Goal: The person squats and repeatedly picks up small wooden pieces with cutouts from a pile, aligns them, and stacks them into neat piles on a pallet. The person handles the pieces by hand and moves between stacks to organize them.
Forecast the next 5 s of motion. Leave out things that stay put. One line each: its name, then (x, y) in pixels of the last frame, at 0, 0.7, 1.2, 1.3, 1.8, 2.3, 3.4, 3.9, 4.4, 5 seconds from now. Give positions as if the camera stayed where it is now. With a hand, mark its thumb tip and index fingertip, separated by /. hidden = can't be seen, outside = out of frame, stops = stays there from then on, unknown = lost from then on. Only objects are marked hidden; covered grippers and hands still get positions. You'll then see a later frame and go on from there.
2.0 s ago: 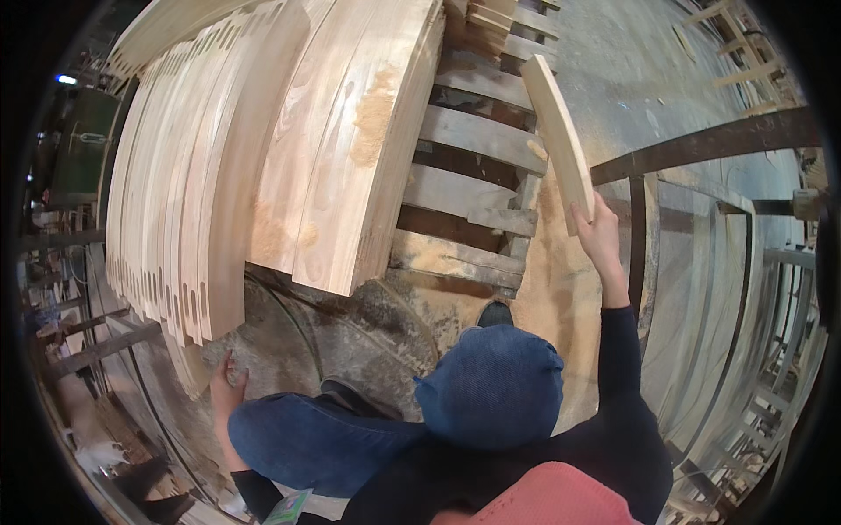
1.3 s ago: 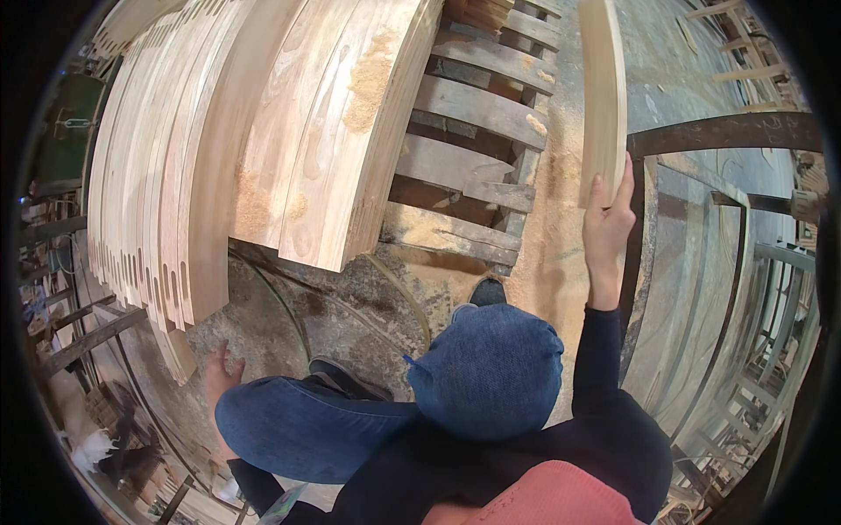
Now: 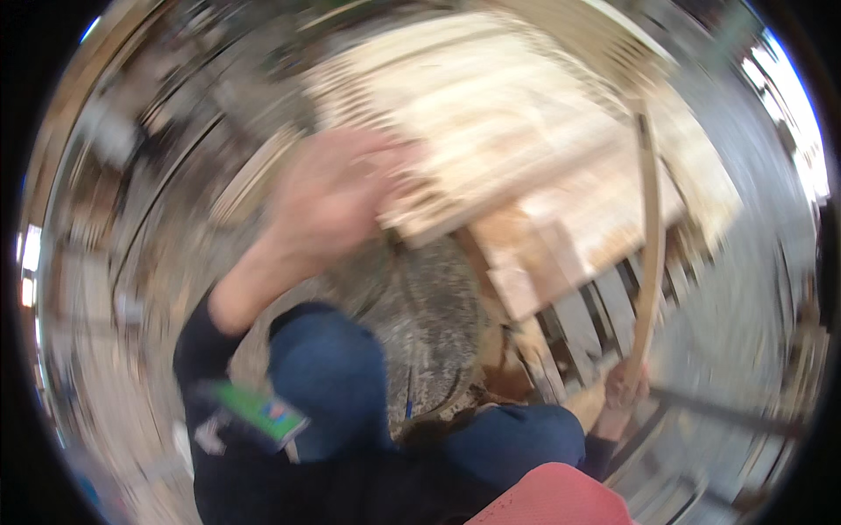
single slotted wooden slat: (650, 236) (250, 219) (259, 188) (260, 189) (259, 198) stops
bundle of three slotted wooden slats: hidden hidden hidden hidden hidden (708, 229) (689, 272) (612, 338) (647, 321) (603, 326)
left hand: (388, 183)/(413, 153) (221, 244)/(219, 228) (258, 196)/(251, 189) (255, 195)/(246, 189) (254, 170)/(235, 155) (285, 103)/(257, 71) (497, 291)/(537, 288) (607, 348)/(586, 330) (605, 356)/(622, 290) (563, 356)/(586, 303)
right hand: (654, 371)/(632, 354) (606, 223)/(587, 231) (626, 244)/(616, 250) (630, 247)/(620, 253) (640, 251)/(628, 247) (704, 271)/(691, 270) (673, 299)/(660, 290) (573, 384)/(560, 369) (606, 390)/(595, 376) (623, 346)/(634, 337)

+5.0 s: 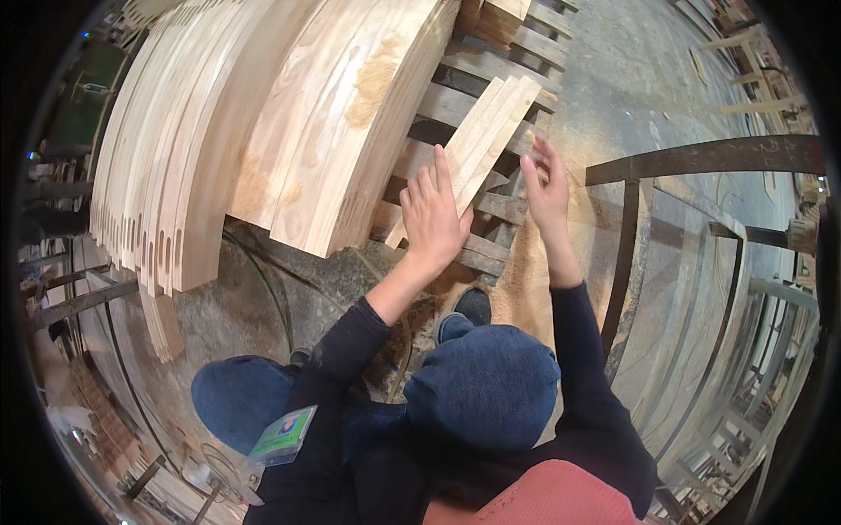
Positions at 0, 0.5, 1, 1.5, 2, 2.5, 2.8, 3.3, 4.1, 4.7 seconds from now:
bundle of three slotted wooden slats: (468, 157) (472, 114) (471, 167) (478, 183) (476, 174) (473, 175) (481, 170) (473, 174) (592, 153) (555, 201)
left hand: (468, 213)/(437, 148) (476, 182)/(423, 107) (464, 224)/(437, 162) (464, 249)/(425, 199) (456, 237)/(425, 190) (460, 242)/(428, 185) (467, 231)/(443, 169) (457, 232)/(429, 169) (436, 173)/(388, 129) (456, 193)/(435, 155)
right hand: (525, 156)/(536, 136) (534, 97)/(544, 61) (537, 95)/(553, 80) (520, 99)/(521, 81) (509, 168)/(463, 143) (500, 163)/(455, 138) (515, 164)/(470, 136) (496, 174)/(448, 148) (612, 154)/(603, 137) (608, 197)/(548, 139)

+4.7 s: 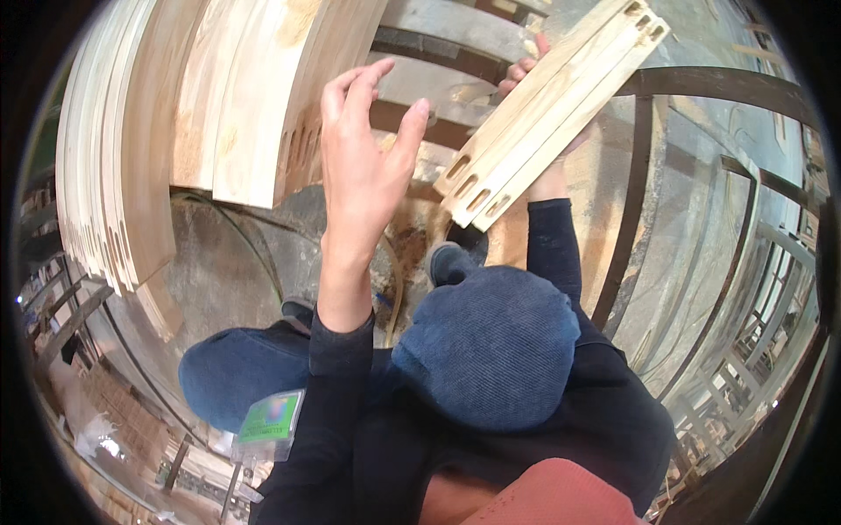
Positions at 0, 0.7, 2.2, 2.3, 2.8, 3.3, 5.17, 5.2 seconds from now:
bundle of three slotted wooden slats: (552, 112) (537, 85) (155, 304) (153, 302) (154, 290) (165, 310) stops
thick bundle of slotted wooden slats: hidden hidden hidden hidden outside outside (436, 58) (433, 58)
left hand: (423, 106)/(391, 64) (508, 155)/(466, 73) (176, 295)/(154, 297) (173, 298)/(152, 297) (174, 303)/(145, 299) (186, 342)/(161, 328) (469, 115)/(413, 39) (467, 114)/(411, 38)
right hand: (616, 109)/(539, 41) (570, 125)/(507, 45) (402, 144)/(404, 137) (400, 149)/(403, 143) (424, 96)/(415, 95) outside (544, 109)/(537, 92) (531, 110)/(526, 94)

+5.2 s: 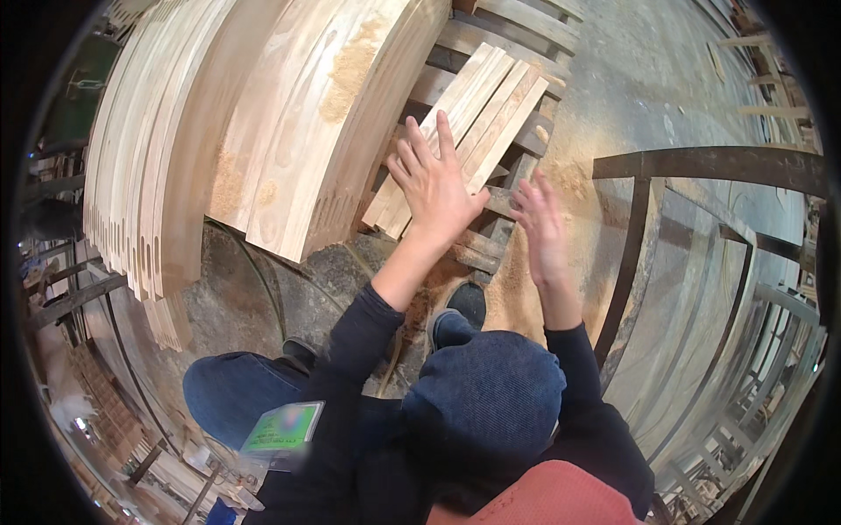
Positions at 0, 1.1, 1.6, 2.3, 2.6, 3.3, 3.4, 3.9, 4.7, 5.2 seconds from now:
thick bundle of slotted wooden slats: (457, 142) (473, 145) (464, 146) (489, 137) (461, 145) (464, 149) (459, 155) (453, 162) (479, 177) (479, 176)
left hand: (481, 187)/(440, 112) (500, 187)/(459, 119) (468, 166)/(432, 116) (461, 162)/(428, 114) (437, 171)/(409, 126) (451, 166)/(413, 119) (449, 161)/(414, 114) (449, 172)/(414, 131) (465, 157)/(472, 144) (421, 149)/(451, 157)
right hand: (538, 190)/(537, 171) (503, 148)/(515, 111) (526, 170)/(484, 139) (525, 164)/(500, 150) (502, 165)/(475, 156) (513, 171)/(488, 158) (503, 178)/(477, 165) (498, 174)/(479, 147) (544, 167)/(484, 156) (519, 131)/(488, 118)

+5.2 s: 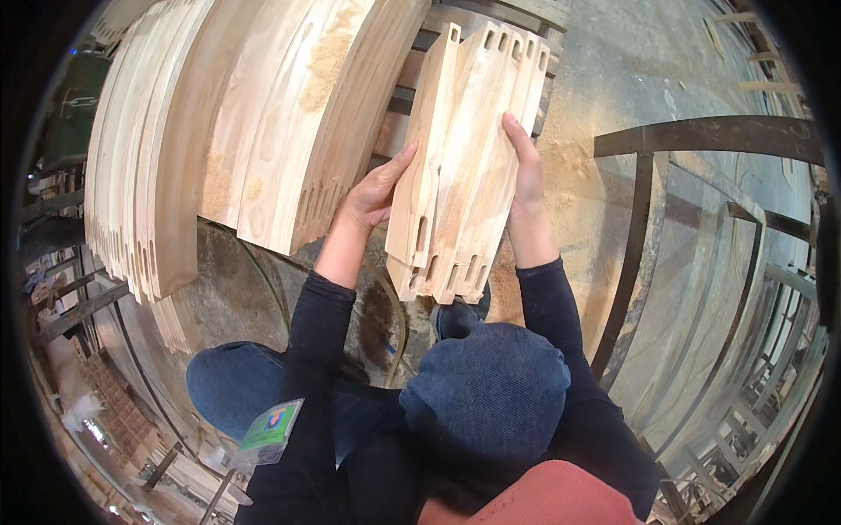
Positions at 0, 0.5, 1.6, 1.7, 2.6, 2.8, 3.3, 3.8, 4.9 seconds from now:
thick bundle of slotted wooden slats: (467, 164) (454, 172) (432, 175) (432, 174) (453, 142) (473, 178) (408, 261) (248, 317) (194, 286)
left hand: (411, 142)/(444, 149) (456, 174)/(405, 118) (446, 168)/(405, 105) (446, 175)/(396, 109) (476, 174)/(400, 103) (488, 235)/(442, 135) (381, 344)/(360, 245) (251, 348)/(205, 303) (204, 291)/(170, 283)
right hand: (508, 116)/(478, 107) (477, 137)/(503, 110) (443, 137)/(485, 97) (437, 134)/(482, 88) (509, 128)/(493, 115) (550, 130)/(538, 119) (481, 198)/(464, 189) (381, 249)/(387, 242) (415, 224)/(415, 225)

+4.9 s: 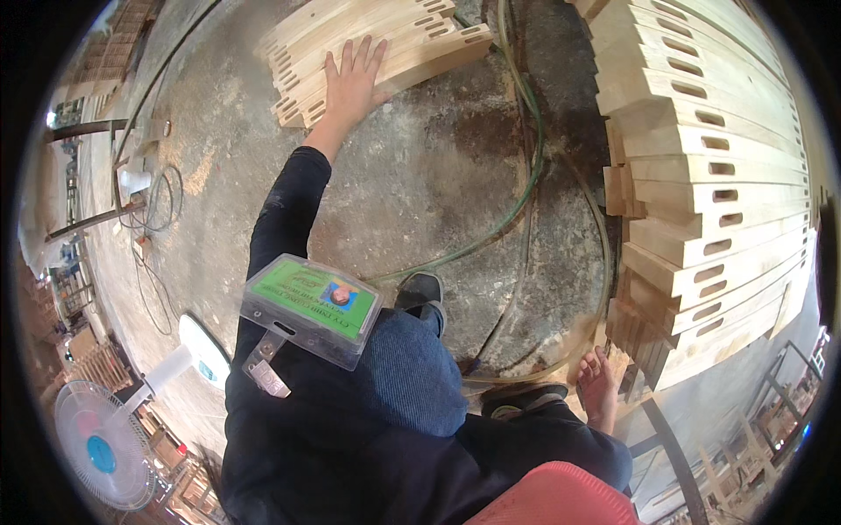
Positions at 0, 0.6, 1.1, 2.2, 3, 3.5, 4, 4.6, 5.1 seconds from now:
thick bundle of slotted wooden slats: (384, 68) (418, 94) (419, 130) stops
small bundle of pale wooden slats: hidden (773, 339) (771, 335) (748, 372) (720, 416) (689, 380) (714, 429) (686, 393) (660, 383)
left hand: (391, 91)/(388, 36) (373, 95)/(374, 43) unknown
right hand: (607, 357)/(596, 345) (622, 381)/(609, 380) (752, 318)/(772, 334) (720, 375)/(718, 355) (649, 416)/(650, 396) (653, 398)/(675, 398) (699, 400)/(729, 389) (650, 378)/(685, 357) (650, 377)/(663, 363)

